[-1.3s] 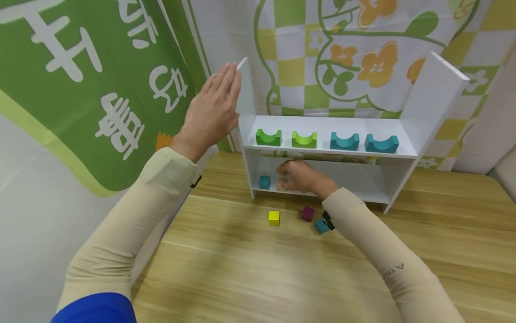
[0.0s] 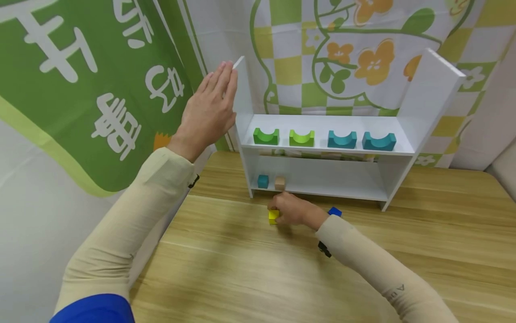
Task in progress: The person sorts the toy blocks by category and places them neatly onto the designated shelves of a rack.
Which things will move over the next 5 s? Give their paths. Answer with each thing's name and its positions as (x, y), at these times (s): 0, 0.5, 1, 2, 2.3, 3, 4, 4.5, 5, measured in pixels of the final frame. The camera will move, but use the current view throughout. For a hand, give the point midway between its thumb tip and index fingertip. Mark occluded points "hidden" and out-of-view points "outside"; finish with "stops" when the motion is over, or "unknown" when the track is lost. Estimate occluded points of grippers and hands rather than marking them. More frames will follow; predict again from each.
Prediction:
yellow cube: (273, 216) (288, 207) (297, 191) (296, 184) stops
maroon cube: (306, 213) (306, 213) (306, 213) (306, 213) (306, 213) (306, 213) (305, 212) (309, 205) (315, 188)
right hand: (268, 216) (278, 205) (287, 189) (286, 184) (287, 185) (289, 187) (296, 213) (299, 205) (304, 189)

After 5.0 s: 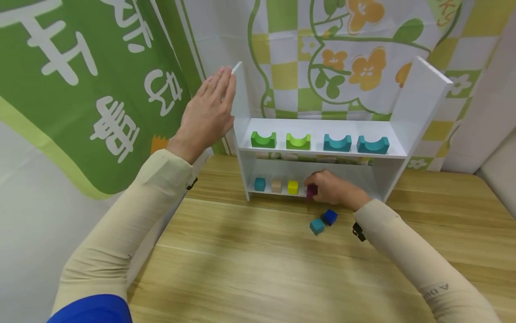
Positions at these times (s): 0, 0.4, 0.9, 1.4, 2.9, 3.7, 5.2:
dark blue cube: (329, 217) (329, 217) (329, 217) (329, 217) (333, 211) (335, 193) hidden
right hand: (300, 191) (300, 187) (299, 187) (304, 189) (323, 209) (324, 192) (317, 203)

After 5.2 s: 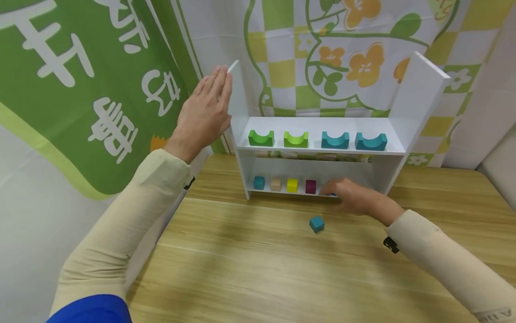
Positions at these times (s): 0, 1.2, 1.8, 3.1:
teal cube: (317, 224) (324, 223) (350, 209) (354, 189)
right hand: (316, 201) (314, 223) (338, 209) (344, 188)

